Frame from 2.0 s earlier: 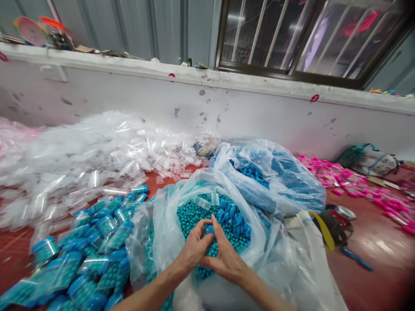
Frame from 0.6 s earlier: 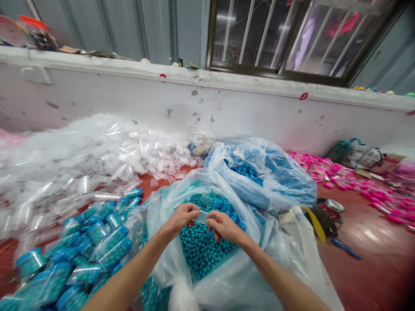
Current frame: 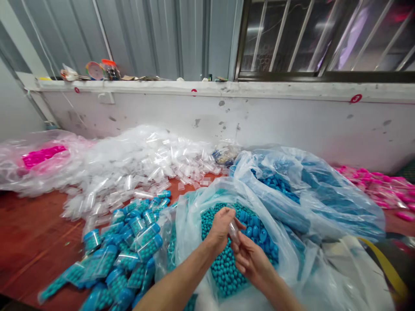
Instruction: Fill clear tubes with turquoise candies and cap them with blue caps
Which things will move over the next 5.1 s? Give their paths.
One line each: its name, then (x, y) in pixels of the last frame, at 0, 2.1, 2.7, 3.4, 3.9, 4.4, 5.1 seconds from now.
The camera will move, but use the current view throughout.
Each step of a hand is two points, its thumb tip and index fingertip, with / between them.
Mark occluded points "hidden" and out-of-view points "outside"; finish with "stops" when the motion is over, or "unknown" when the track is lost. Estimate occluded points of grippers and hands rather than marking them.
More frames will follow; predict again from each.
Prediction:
clear plastic tube: (233, 232) (237, 234) (223, 234) (228, 244) stops
blue cap: hidden hidden (231, 245) (238, 237) (237, 245) (233, 239) (233, 237)
left hand: (237, 210)/(235, 213) (246, 222)/(243, 225) (228, 230)/(224, 234) (232, 237)/(232, 239) (231, 237)/(232, 241) (235, 242)/(234, 243) (236, 240)/(234, 230)
right hand: (239, 229)/(236, 237) (255, 256)/(253, 259) (233, 249)/(235, 251) (240, 243)/(233, 235) (242, 253)/(244, 253) (239, 240)/(234, 241) (240, 244)/(233, 245)

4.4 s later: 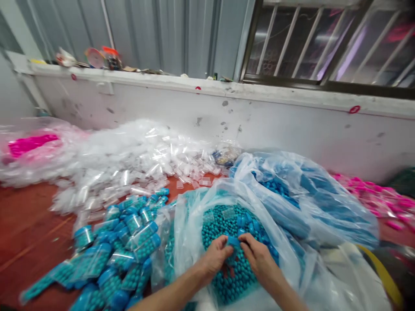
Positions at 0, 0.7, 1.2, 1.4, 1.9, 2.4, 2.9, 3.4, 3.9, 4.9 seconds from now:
clear plastic tube: (229, 250) (230, 249) (235, 251) (234, 255) (233, 253) (234, 252) (234, 259) hidden hidden hidden
clear plastic tube: (209, 218) (209, 218) (209, 218) (209, 218) (209, 218) (209, 218) (209, 218) (209, 218) (210, 216) (247, 248)
left hand: (237, 245)/(235, 246) (238, 243)/(234, 233) (241, 247)/(237, 234) (241, 250)/(239, 240) (240, 246)/(236, 240) (245, 250)/(240, 240) (246, 253)/(242, 251) (167, 217)/(168, 205) (209, 215)/(211, 218) (255, 238)/(249, 239)
right hand: (240, 244)/(234, 244) (241, 247)/(234, 249) (247, 250)/(245, 261) (246, 253)/(244, 266) (248, 240)/(245, 226) (226, 278)/(232, 231) (229, 282)/(233, 236) (244, 252)/(239, 253) (233, 246)/(232, 252) (264, 242)/(256, 237)

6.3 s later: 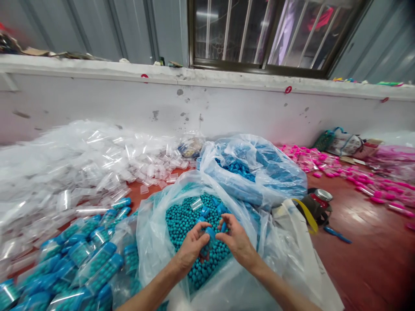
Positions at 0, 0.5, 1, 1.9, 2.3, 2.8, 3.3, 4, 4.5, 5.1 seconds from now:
clear plastic tube: (196, 204) (196, 204) (196, 204) (196, 204) (196, 204) (196, 204) (196, 204) (196, 204) (193, 211) (196, 225)
bunch of blue caps: hidden hidden hidden hidden (215, 205) (213, 223) (207, 226) (225, 217) (220, 230) hidden
left hand: (212, 234)/(210, 229) (215, 238)/(212, 230) (210, 239)/(208, 234) (158, 217)/(162, 213) (204, 212)/(206, 211) (210, 220)/(209, 217) (212, 228)/(210, 219) (207, 214)/(207, 210) (192, 215)/(194, 206) (205, 231)/(203, 222)
right hand: (218, 235)/(218, 218) (202, 277)/(207, 227) (198, 279)/(202, 226) (203, 220)/(201, 223) (216, 217)/(212, 218) (211, 218)/(214, 223) (206, 221)/(207, 227) (225, 222)/(227, 226) (220, 231)/(222, 234) (223, 226)/(222, 229)

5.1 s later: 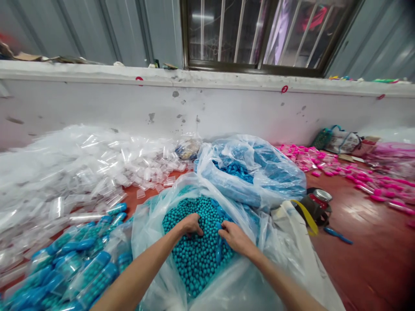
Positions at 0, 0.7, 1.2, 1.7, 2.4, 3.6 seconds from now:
clear plastic tube: (193, 230) (203, 230) (191, 241) (183, 247) (194, 253) (197, 253)
blue cap: hidden hidden hidden (201, 225) (195, 241) (196, 242)
left hand: (202, 236)/(201, 226) (210, 229)/(207, 225) (196, 232)/(197, 235) (191, 238)/(192, 237) (200, 244)/(199, 236) (204, 244)/(202, 242)
right hand: (221, 230)/(220, 234) (216, 224)/(214, 219) (215, 229)/(205, 226) (201, 230)/(198, 225) (203, 247)/(194, 243) (193, 278)/(195, 235)

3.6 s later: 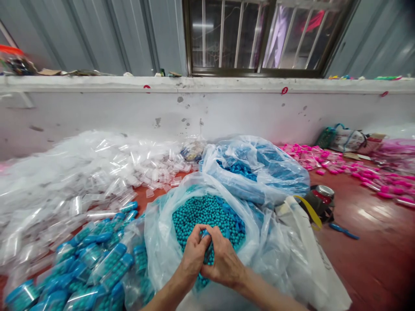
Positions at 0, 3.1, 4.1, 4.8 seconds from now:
clear plastic tube: hidden (202, 202) (197, 245) (213, 232)
left hand: (213, 233)/(210, 233) (197, 196)/(202, 195) (202, 244)/(202, 245) (218, 228)/(215, 227)
right hand: (203, 265)/(203, 227) (211, 199)/(206, 196) (218, 225)/(215, 223) (232, 236)/(226, 235)

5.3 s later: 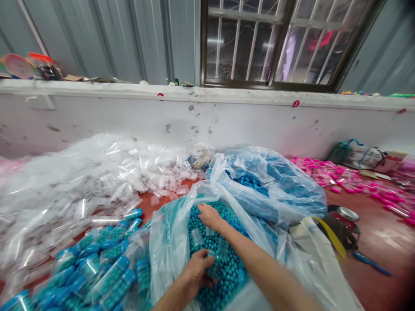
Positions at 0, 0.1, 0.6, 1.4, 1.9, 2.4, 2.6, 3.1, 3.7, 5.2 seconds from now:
clear plastic tube: (211, 263) (210, 264) (211, 260) (212, 266) (211, 268) (214, 265) (215, 267) (213, 268) (212, 273) (216, 270)
blue cap: hidden hidden hidden (223, 248) (222, 255) (218, 251) (218, 253) (216, 255) stops
left hand: (218, 253)/(214, 256) (218, 254)/(214, 256) (218, 254)/(216, 249) (221, 263)/(217, 257) (220, 263)/(216, 259) (222, 259)/(217, 245) (223, 258)/(218, 245) (220, 259)/(216, 245) (220, 263)/(216, 252) (222, 266)/(218, 247)
right hand: (202, 215)/(200, 213) (201, 214)/(199, 214) (227, 254)/(222, 251) (225, 257)/(216, 245) (227, 260)/(220, 253) (223, 253)/(218, 252) (224, 260)/(218, 259) (224, 265)/(220, 271) (229, 274)/(217, 257) (212, 301)/(214, 249)

